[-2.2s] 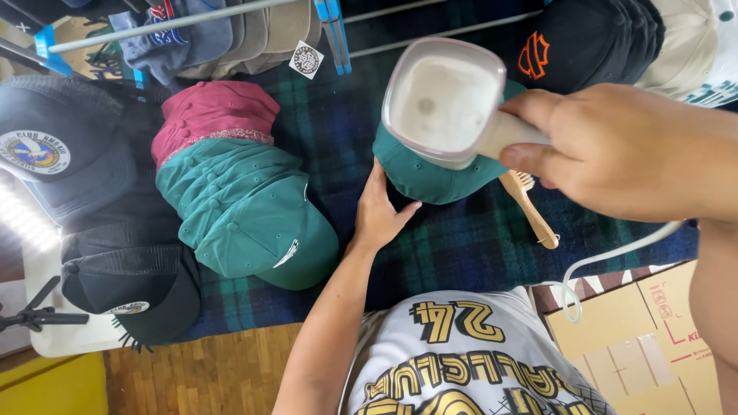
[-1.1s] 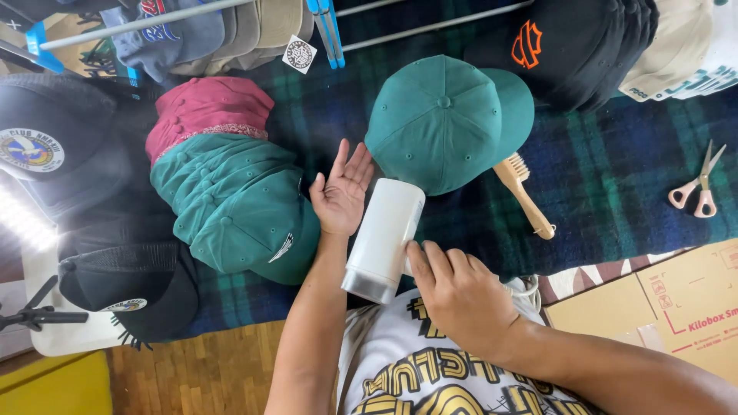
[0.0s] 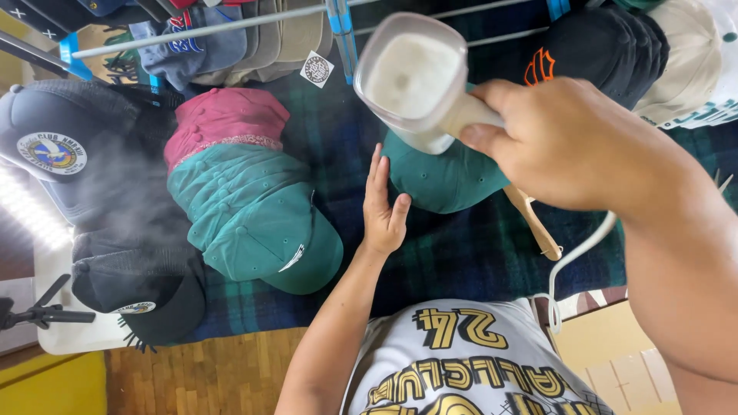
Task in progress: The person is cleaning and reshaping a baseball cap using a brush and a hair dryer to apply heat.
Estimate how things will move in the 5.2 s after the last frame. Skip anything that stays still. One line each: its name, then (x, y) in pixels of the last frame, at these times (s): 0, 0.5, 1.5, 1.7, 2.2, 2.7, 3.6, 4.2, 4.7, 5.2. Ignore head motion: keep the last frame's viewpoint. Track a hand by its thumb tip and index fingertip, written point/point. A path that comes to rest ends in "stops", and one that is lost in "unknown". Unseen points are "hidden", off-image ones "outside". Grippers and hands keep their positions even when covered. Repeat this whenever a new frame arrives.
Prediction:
green baseball cap with eagle logo: (447, 159) (443, 171) (470, 110) (462, 155) (462, 145) (464, 146) (442, 146) (469, 119) (467, 141) (491, 139)
white handheld steamer (dryer): (415, 83) (465, 120) (456, 155) (429, 109) (466, 32) (537, 37) (538, 136) (458, 171) (540, 228) (563, 204)
left hand: (404, 195)/(384, 159) (400, 200)/(379, 159) (406, 207)/(385, 159) (408, 209)/(386, 160) (413, 210)/(388, 162) (415, 209)/(389, 164) (417, 210)/(385, 165) (405, 201)/(415, 184) (403, 215)/(382, 163) (448, 201)/(385, 130)
right hand: (469, 130)/(474, 110) (520, 173)/(512, 130) (498, 207)/(504, 197) (483, 161)/(466, 129) (505, 58)/(497, 72) (579, 56)/(566, 99) (567, 196)/(564, 203) (508, 221)/(506, 177) (549, 265)/(544, 266) (562, 234)/(536, 229)

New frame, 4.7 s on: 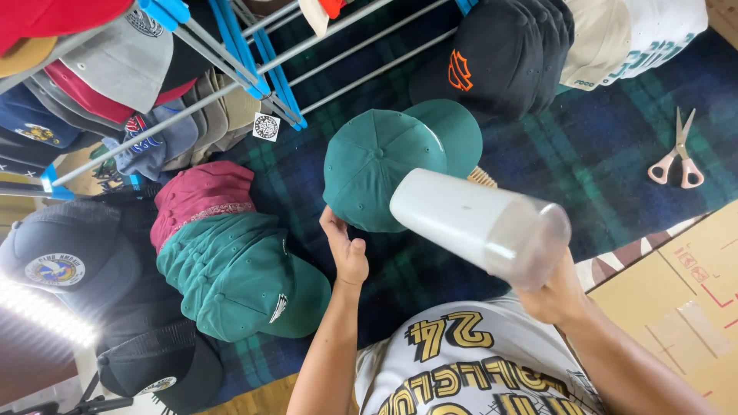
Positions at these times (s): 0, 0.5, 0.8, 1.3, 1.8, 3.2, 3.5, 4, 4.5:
green baseball cap with eagle logo: (394, 161) (400, 160) (397, 161) (399, 162) (371, 166) (396, 169) (401, 177) (399, 199) (396, 158)
white handheld steamer (dryer): (480, 226) (514, 190) (516, 179) (498, 233) (441, 178) (356, 70) (291, 129) (324, 169) (405, 261)
left hand: (359, 244)/(333, 199) (389, 223)/(317, 173) (385, 227)/(316, 177) (351, 218)/(311, 177) (348, 222)/(316, 180) (364, 233)/(332, 191) (368, 233)/(333, 190) (397, 231)/(337, 185) (391, 223)/(339, 184)
right hand: (497, 260)/(494, 262) (518, 221)/(495, 221) (510, 209)/(490, 217) (488, 267)/(478, 256) (458, 229)/(502, 204) (374, 65)/(393, 60) (332, 155)/(361, 141) (377, 200)/(412, 177) (452, 288)/(445, 247)

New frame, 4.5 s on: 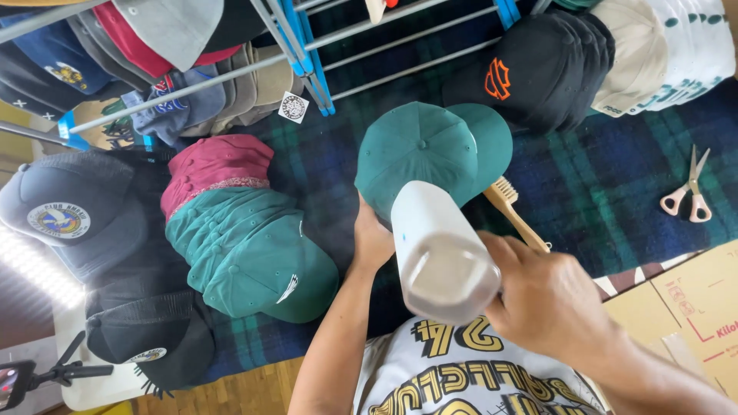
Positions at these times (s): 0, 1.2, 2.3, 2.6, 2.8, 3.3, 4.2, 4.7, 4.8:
green baseball cap with eagle logo: (429, 154) (424, 157) (424, 165) stops
white handheld steamer (dryer): (441, 251) (497, 267) (629, 217) (633, 189) (636, 166) (632, 159) stops
wooden brush: (514, 213) (514, 213) (514, 213) (514, 213) (514, 213) (514, 213) (522, 151) (513, 148) (518, 110)
left hand: (416, 218)/(366, 173) (412, 228)/(375, 187) (412, 231)/(383, 197) (412, 225)/(395, 206) (415, 223)/(402, 213) (412, 223)/(400, 226) (428, 230)/(403, 209) (429, 229)/(403, 200) (429, 229)/(403, 199)
right hand: (480, 284)/(478, 243) (504, 297)/(501, 276) (600, 261)/(583, 220) (639, 224)/(603, 221) (616, 205)/(613, 200) (589, 191)/(596, 198) (523, 169)/(531, 152) (521, 163)/(522, 148) (530, 131)/(531, 117)

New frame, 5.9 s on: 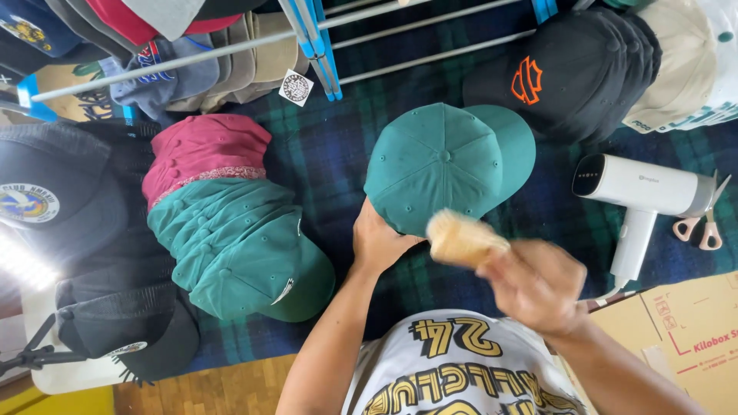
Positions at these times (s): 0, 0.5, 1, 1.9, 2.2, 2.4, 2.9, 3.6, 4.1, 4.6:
green baseball cap with eagle logo: (445, 166) (443, 165) (437, 181) (442, 168) (442, 170) (444, 168) (443, 168) (451, 187) (443, 189) (446, 191)
wooden brush: (475, 247) (391, 237) (427, 142) (550, 111) (541, 221) (545, 224) (546, 230) (546, 230) (540, 199) (555, 192)
left hand: (429, 234)/(383, 182) (417, 229)/(391, 201) (433, 235)/(384, 179) (427, 236)/(375, 181) (429, 235)/(381, 184) (437, 231)/(375, 185) (466, 225)/(383, 197) (403, 191)/(383, 128) (351, 188)/(359, 142) (431, 248)/(374, 203)
right hand: (487, 260)/(484, 243) (423, 259)/(391, 234) (450, 132)/(430, 123) (549, 131)/(570, 107) (532, 253)/(543, 238) (535, 205)/(550, 195) (447, 87)/(426, 128) (544, 162)/(520, 154) (543, 193)/(554, 171) (575, 215)/(588, 178)

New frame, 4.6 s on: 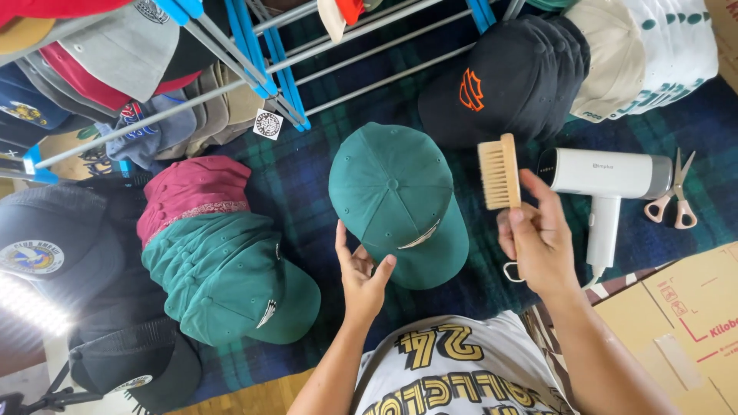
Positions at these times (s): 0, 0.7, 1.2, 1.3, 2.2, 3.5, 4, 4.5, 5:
wooden brush: (504, 190) (471, 150) (434, 114) (420, 126) (449, 154) (493, 206) stops
left hand: (393, 256)/(338, 220) (396, 259)/(339, 221) (396, 259)/(338, 219) (396, 259)/(338, 219) (396, 259)/(340, 219) (374, 265)/(378, 257) (373, 262)/(377, 254) (321, 238)/(327, 211) (300, 217)/(324, 161)
right hand: (519, 210)/(524, 174) (491, 161)/(482, 139) (460, 112)/(437, 96) (445, 124)/(423, 113) (464, 162)/(455, 148) (458, 225)/(448, 211) (461, 224)/(448, 211) (472, 188)/(462, 156) (467, 172)/(410, 121)

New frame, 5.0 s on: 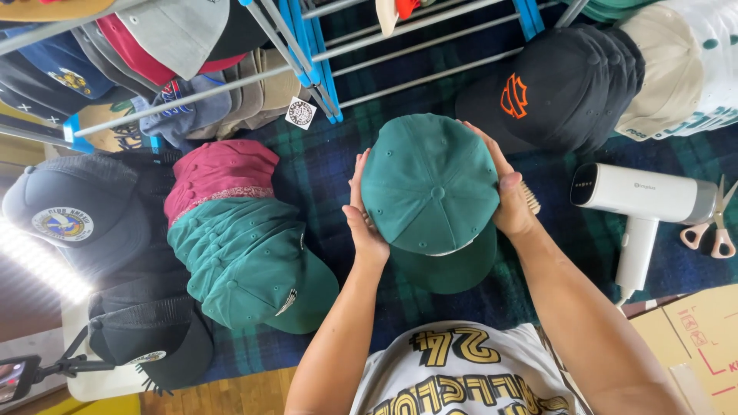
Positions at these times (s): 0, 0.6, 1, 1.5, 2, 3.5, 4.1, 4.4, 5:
green baseball cap with eagle logo: (431, 198) (442, 189) (448, 193) (437, 191) (453, 148) (463, 176) (413, 187) (395, 177) (407, 175)
wooden brush: (529, 201) (529, 201) (529, 201) (529, 201) (529, 201) (529, 201) (529, 201) (526, 214) (442, 259)
left hand: (340, 210)/(365, 155) (308, 154)/(348, 129) (300, 164)/(384, 169) (326, 162)/(359, 160) (270, 176)/(306, 120) (378, 144)/(351, 83) (387, 281)/(395, 214) (345, 250)/(360, 194) (360, 258)/(389, 213)
right hand: (523, 180)/(460, 122) (589, 97)/(504, 93) (570, 100)/(521, 102) (573, 136)/(513, 144) (528, 242)/(530, 206) (539, 249)/(512, 192) (483, 258)/(453, 232) (515, 237)/(552, 208) (457, 286)/(462, 253)

